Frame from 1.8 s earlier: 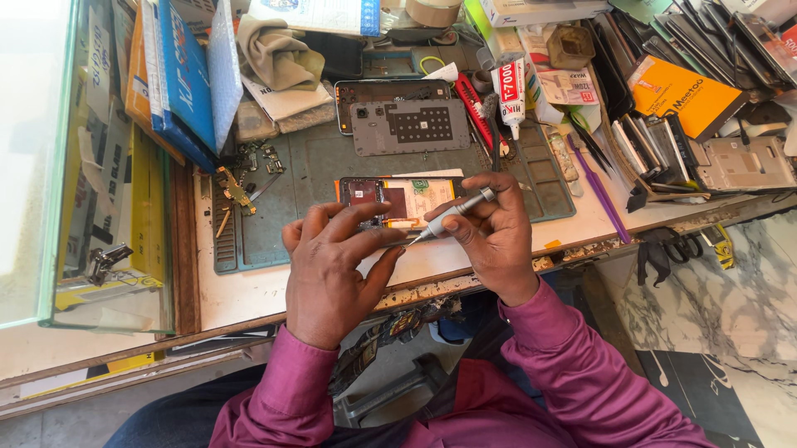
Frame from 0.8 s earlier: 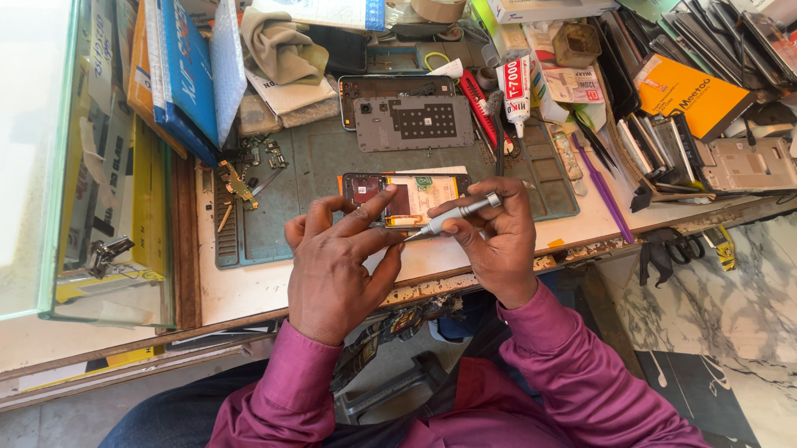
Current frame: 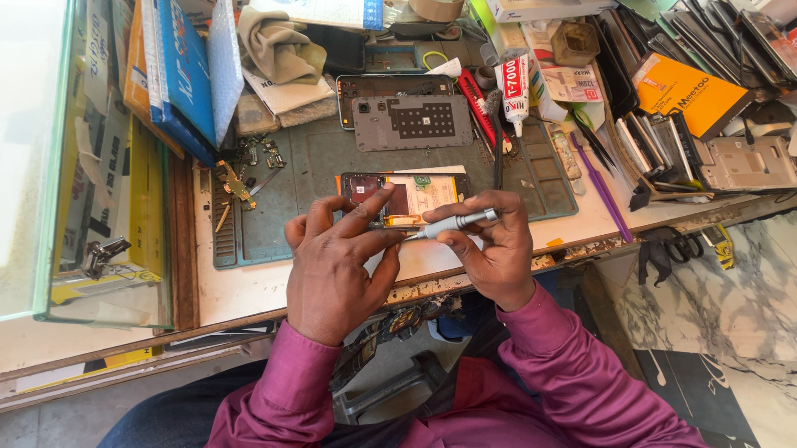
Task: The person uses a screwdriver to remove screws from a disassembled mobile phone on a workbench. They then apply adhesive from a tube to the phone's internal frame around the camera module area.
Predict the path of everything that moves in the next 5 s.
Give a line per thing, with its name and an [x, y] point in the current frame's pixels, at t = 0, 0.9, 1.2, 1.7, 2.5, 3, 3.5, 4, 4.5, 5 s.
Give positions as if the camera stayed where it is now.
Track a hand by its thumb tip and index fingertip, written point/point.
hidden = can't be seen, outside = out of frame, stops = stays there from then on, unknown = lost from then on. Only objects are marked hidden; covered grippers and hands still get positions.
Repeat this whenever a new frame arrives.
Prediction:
silver precision screwdriver: [451, 225] [505, 175] [501, 177] [492, 165] [499, 169] [494, 165] [501, 154] [503, 144] [483, 130] [462, 128]
left hand: [394, 251]/[399, 241] [399, 240]/[344, 169] [393, 238]/[344, 170] stops
right hand: [445, 236]/[470, 204] [498, 180]/[532, 132] [488, 181]/[517, 134] [480, 173]/[496, 119] [482, 175]/[502, 121] [481, 179]/[499, 120] [487, 160]/[516, 95] [485, 150]/[522, 89] [465, 142]/[494, 95] [448, 139]/[472, 103]

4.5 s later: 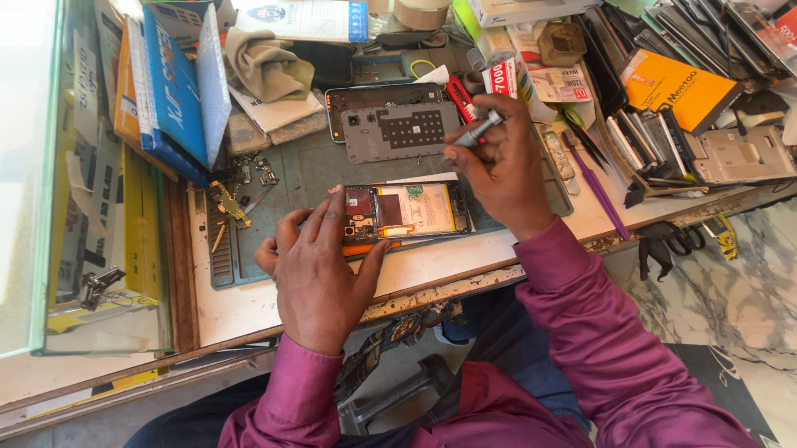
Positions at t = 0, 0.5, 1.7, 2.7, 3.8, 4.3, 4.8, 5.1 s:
silver precision screwdriver: [471, 137] [450, 135] [452, 178] [422, 210] [426, 210] [434, 210] [432, 211] [427, 216]
left hand: [382, 246]/[335, 186] [382, 245]/[334, 186] [385, 246]/[362, 208] [368, 243]/[370, 231] [371, 247]/[374, 237] [370, 244]/[375, 233] [372, 245]/[375, 235] [370, 249]/[372, 239]
right hand: [453, 149]/[480, 102] [437, 146]/[458, 110] [435, 189]/[469, 150] [411, 221]/[442, 181] [414, 226]/[442, 180] [421, 222]/[457, 184] [417, 225]/[453, 185] [416, 232]/[449, 190]

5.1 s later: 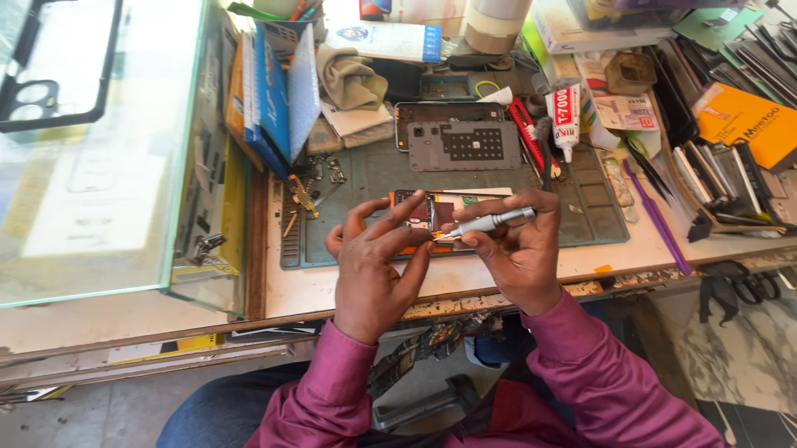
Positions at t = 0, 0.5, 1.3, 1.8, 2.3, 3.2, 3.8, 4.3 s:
silver precision screwdriver: [484, 224] [479, 228] [560, 161] [536, 169] [530, 167] [537, 174] [529, 164] [531, 160]
right hand: [472, 238]/[508, 201] [470, 242]/[503, 204] [538, 171]/[596, 118] [516, 176]/[548, 129] [522, 171]/[542, 126] [513, 178]/[538, 132] [513, 176]/[536, 126] [514, 178]/[537, 121]

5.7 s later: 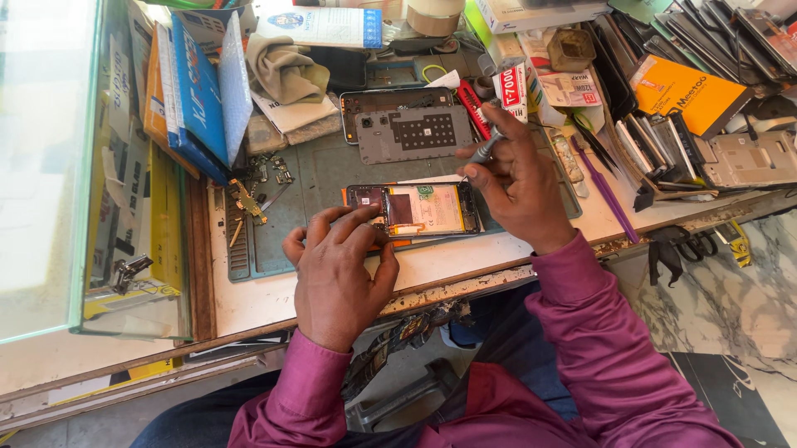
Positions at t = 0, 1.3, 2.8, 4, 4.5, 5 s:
silver precision screwdriver: [481, 154] [447, 220] [503, 189] [487, 192] [482, 186] [480, 183]
left hand: [388, 249]/[379, 246] [388, 247]/[391, 240] [393, 247]/[363, 195] [393, 248]/[357, 192] [393, 248]/[322, 176] [393, 246]/[333, 183]
right hand: [468, 169]/[492, 107] [441, 234]/[470, 193] [491, 199]/[527, 147] [473, 203]/[498, 148] [476, 197]/[488, 142] [475, 191]/[478, 135]

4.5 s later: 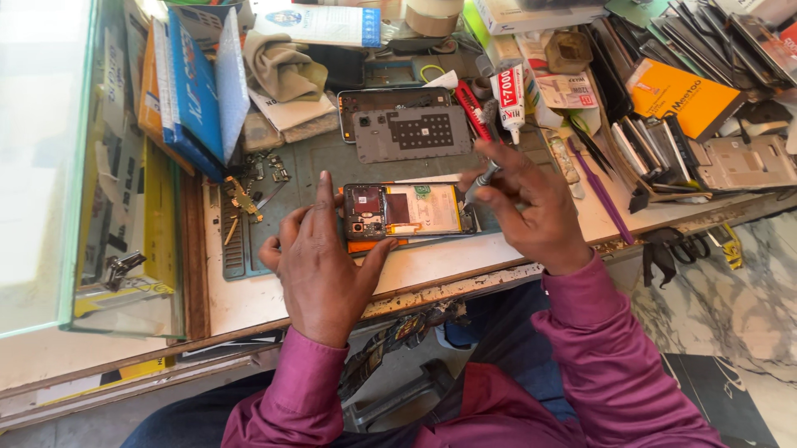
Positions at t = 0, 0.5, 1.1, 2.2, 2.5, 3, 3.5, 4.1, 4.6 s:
silver precision screwdriver: [479, 183] [478, 180] [490, 179] [497, 171] [495, 172] [492, 173] [496, 164] stops
left hand: [390, 245]/[318, 173] [390, 244]/[330, 180] [389, 243]/[340, 187] stops
right hand: [473, 194]/[485, 139] [472, 189]/[476, 132] [478, 198]/[491, 140] [492, 183]/[516, 121] [491, 183]/[513, 124] [487, 185]/[509, 125] [485, 161]/[520, 113] [480, 159]/[510, 116] [478, 166]/[512, 117]

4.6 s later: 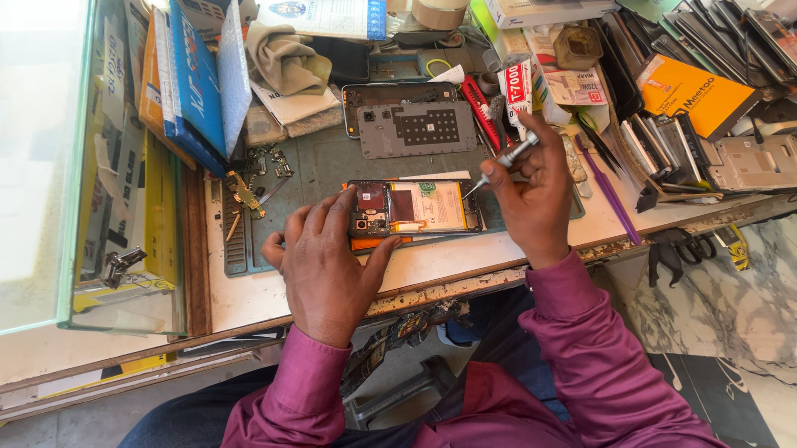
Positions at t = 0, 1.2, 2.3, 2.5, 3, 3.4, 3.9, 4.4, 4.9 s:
silver precision screwdriver: [502, 164] [483, 168] [496, 169] [492, 170] [489, 171] [484, 168] [486, 170] [484, 135] [462, 133]
right hand: [484, 165]/[520, 115] [471, 180]/[484, 125] [481, 180]/[498, 121] [477, 183]/[491, 124] [472, 188]/[489, 127] [473, 188]/[487, 123] [472, 186]/[488, 124] [471, 150]/[498, 95] [453, 143]/[471, 101]

